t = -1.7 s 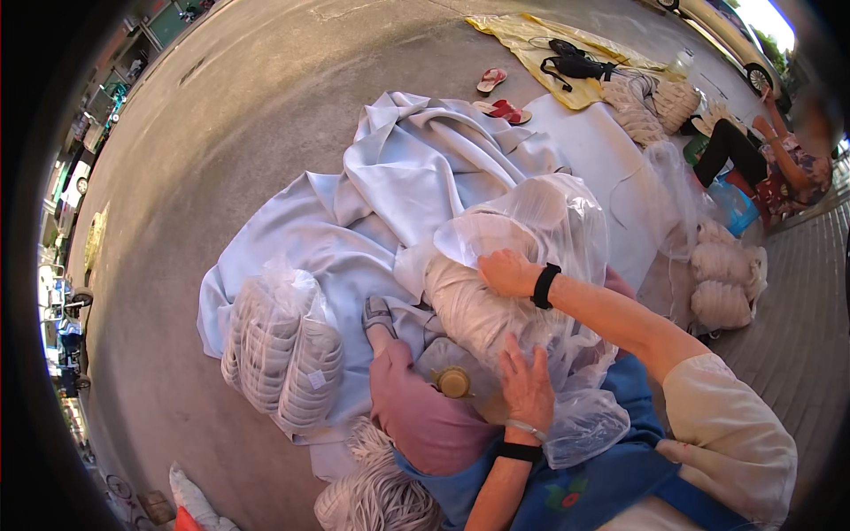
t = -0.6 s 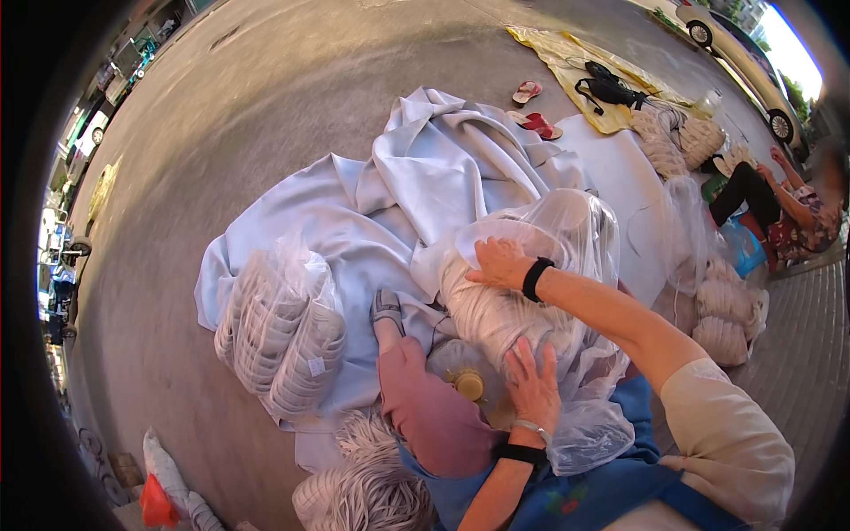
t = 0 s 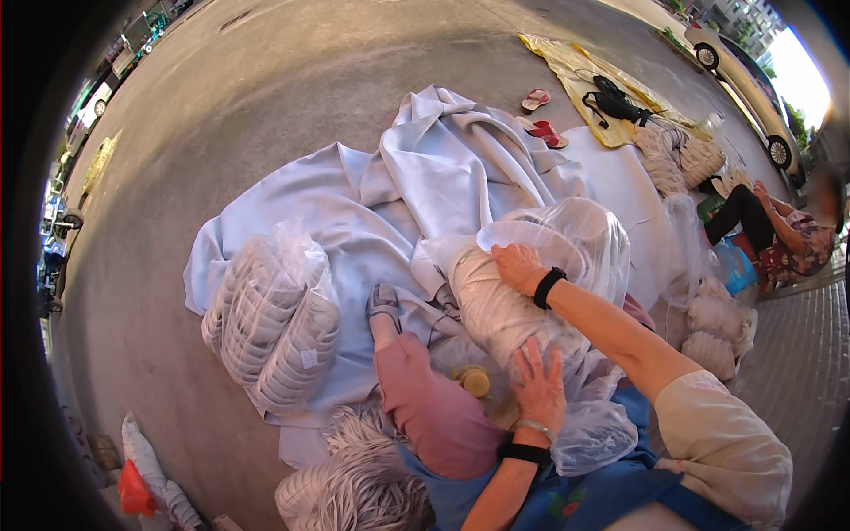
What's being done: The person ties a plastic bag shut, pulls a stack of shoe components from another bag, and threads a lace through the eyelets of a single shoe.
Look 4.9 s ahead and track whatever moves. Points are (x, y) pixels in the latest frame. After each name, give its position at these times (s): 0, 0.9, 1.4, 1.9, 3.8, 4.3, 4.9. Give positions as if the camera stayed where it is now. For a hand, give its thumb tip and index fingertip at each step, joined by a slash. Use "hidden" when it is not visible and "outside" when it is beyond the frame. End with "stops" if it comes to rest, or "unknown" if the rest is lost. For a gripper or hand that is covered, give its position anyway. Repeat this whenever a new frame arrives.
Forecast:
clear plastic bag of shoe components: (542, 299) (541, 288) (535, 284) (536, 285) (558, 300) (561, 304) (594, 306)
left hand: (551, 379)/(556, 350) (539, 377)/(540, 341) (542, 374)/(539, 338) (541, 375)/(541, 338) (542, 395)/(520, 358) (507, 399)/(484, 372) (600, 414)/(602, 408)
right hand: (499, 261)/(499, 258) (562, 263)/(558, 253) (531, 231)/(536, 225) (547, 236)/(547, 233) (583, 370)/(597, 353) (580, 402)/(572, 401) (665, 357)/(655, 356)

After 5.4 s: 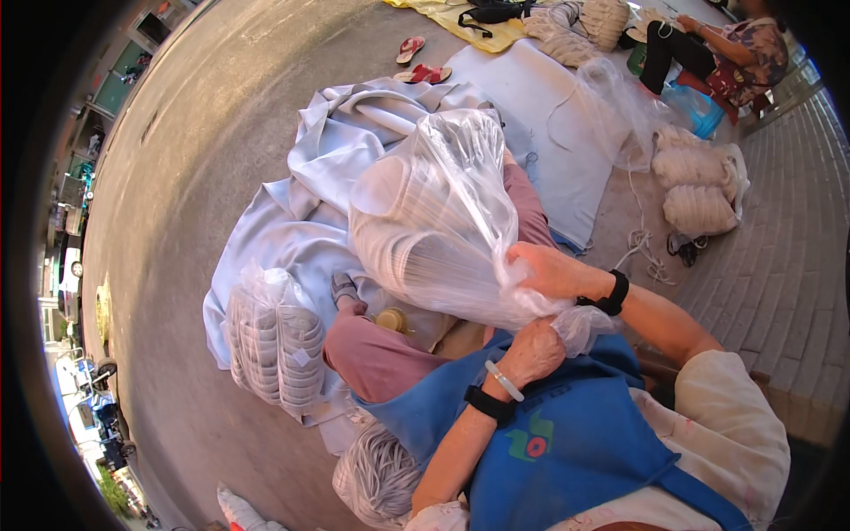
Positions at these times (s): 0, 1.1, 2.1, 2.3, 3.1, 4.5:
clear plastic bag of shoe components: (438, 219) (437, 212) (441, 213) (445, 214) (439, 209) (440, 201)
left hand: (562, 337)/(566, 328) (509, 305)/(514, 309) (455, 289)/(490, 301) (483, 299)/(491, 310) (519, 318)/(508, 317) (453, 259)/(481, 254)
right hand: (518, 281)/(513, 260) (547, 287)/(527, 250) (488, 335)/(471, 325) (492, 367)/(468, 357) (483, 297)/(448, 290) (487, 300)/(465, 279)

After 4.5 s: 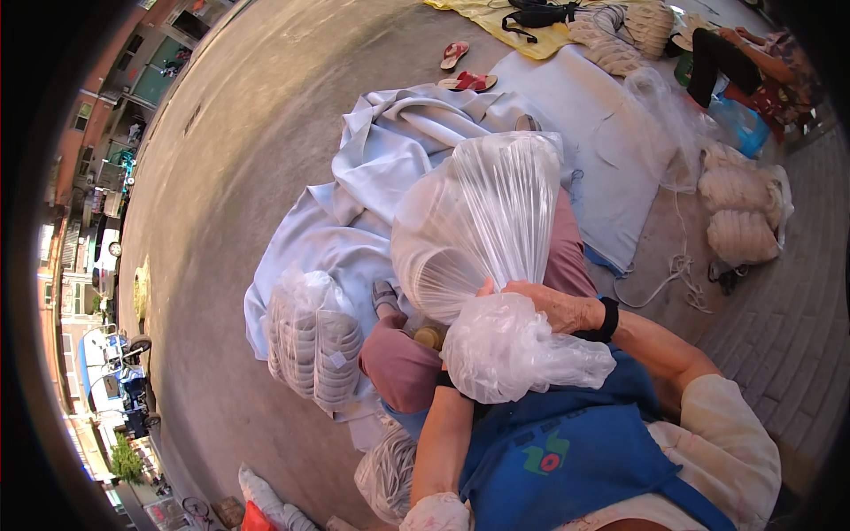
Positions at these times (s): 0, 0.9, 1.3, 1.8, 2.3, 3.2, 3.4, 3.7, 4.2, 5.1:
clear plastic bag of shoe components: (481, 228) (471, 239) (461, 237) (454, 226) (469, 233) (499, 181) (505, 182) (489, 209) (483, 222) (513, 214)
left hand: (490, 288)/(519, 281) (513, 276)/(541, 282) (508, 268)/(525, 274) (513, 256)/(523, 254) (520, 273)/(524, 275) (461, 208)/(471, 213) (460, 211)/(468, 217) (497, 266)/(503, 276) (504, 270)/(511, 276) (490, 276)/(488, 282)
right hand: (519, 333)/(500, 309) (566, 328)/(539, 323) (542, 346)/(529, 338) (570, 266)/(574, 277) (603, 287)/(595, 273) (535, 282)/(526, 275) (528, 304)/(520, 300) (567, 225)/(567, 245) (504, 148)/(503, 162) (588, 229)/(561, 211)

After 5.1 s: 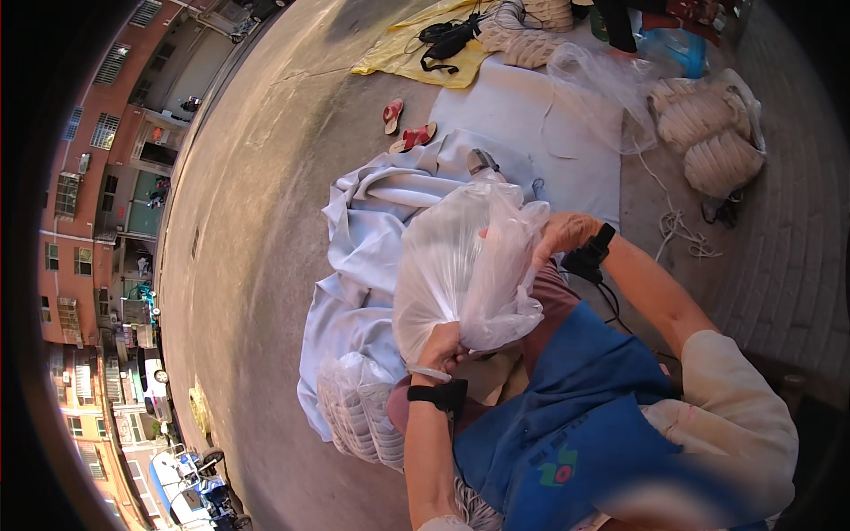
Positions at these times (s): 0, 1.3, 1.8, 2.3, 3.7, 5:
clear plastic bag of shoe components: (462, 268) (467, 261) (473, 266) (460, 272) (454, 277) (448, 279)
left hand: (469, 323)/(468, 329) (457, 316)/(457, 314) (469, 316)/(472, 317) (469, 312)/(484, 306) (478, 317)/(486, 308) (477, 329)/(504, 334)
right hand: (524, 258)/(500, 249) (494, 269)/(491, 268) (497, 357)/(471, 344) (506, 347)/(492, 351) (526, 332)/(518, 347) (497, 283)/(494, 297)

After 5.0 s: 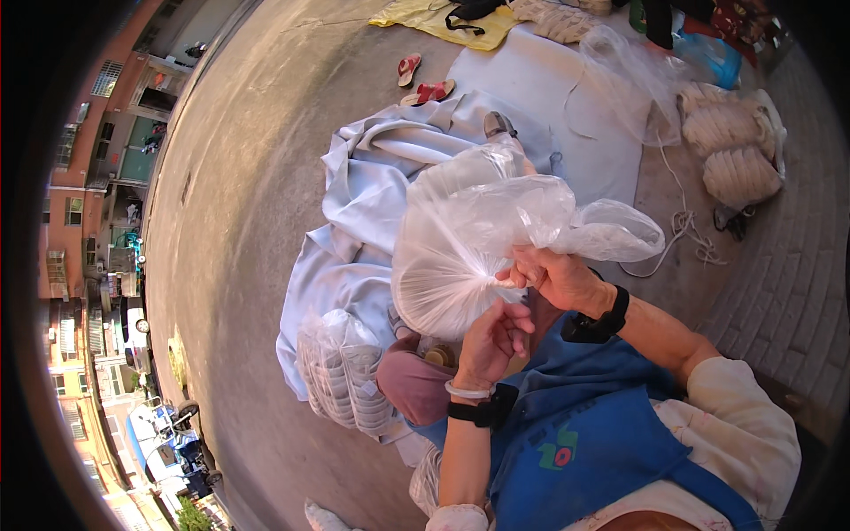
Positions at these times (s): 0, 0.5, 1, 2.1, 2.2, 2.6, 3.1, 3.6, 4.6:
clear plastic bag of shoe components: (462, 242) (457, 241) (458, 231) (435, 248) (446, 239) (439, 241) (440, 233) (443, 236) (448, 237)
left hand: (486, 300)/(515, 310) (477, 274)/(498, 279) (479, 262)/(489, 269) (438, 280)/(430, 282) (437, 272)/(434, 276) (430, 269)/(427, 264) (436, 270)/(433, 260) (429, 272)/(425, 267) (453, 291)/(453, 288)
right hand: (520, 252)/(514, 268) (525, 276)/(523, 286) (546, 226)/(531, 229) (413, 197)/(418, 201) (410, 205)/(411, 196) (388, 235)/(390, 220) (375, 270)/(391, 265) (401, 244)/(416, 243) (460, 283)/(472, 288)

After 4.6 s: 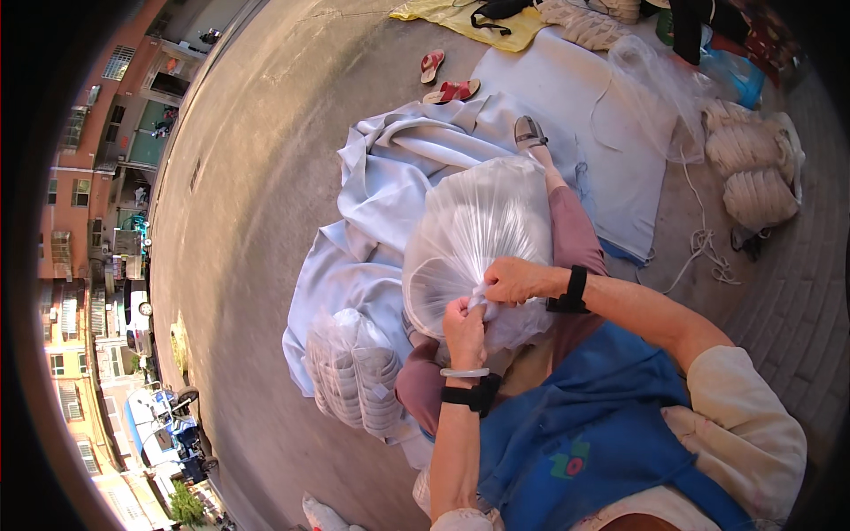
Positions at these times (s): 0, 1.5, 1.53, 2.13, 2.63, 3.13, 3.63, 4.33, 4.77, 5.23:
left hand: (480, 301)/(479, 298) (492, 308)/(481, 309) (492, 309)/(481, 310) (489, 305)/(482, 307) (501, 307)/(485, 304) (501, 308)/(488, 314) (496, 310)/(489, 301) (512, 309)/(503, 302) (497, 310)/(490, 301) (493, 306)/(482, 300)
right hand: (490, 295)/(501, 300) (511, 292)/(512, 287) (512, 291)/(512, 287) (516, 309)/(516, 303) (508, 303)/(518, 298) (510, 294)/(514, 291) (509, 300)/(513, 309) (508, 298)/(505, 306) (509, 298)/(509, 301) (506, 299)/(511, 302)

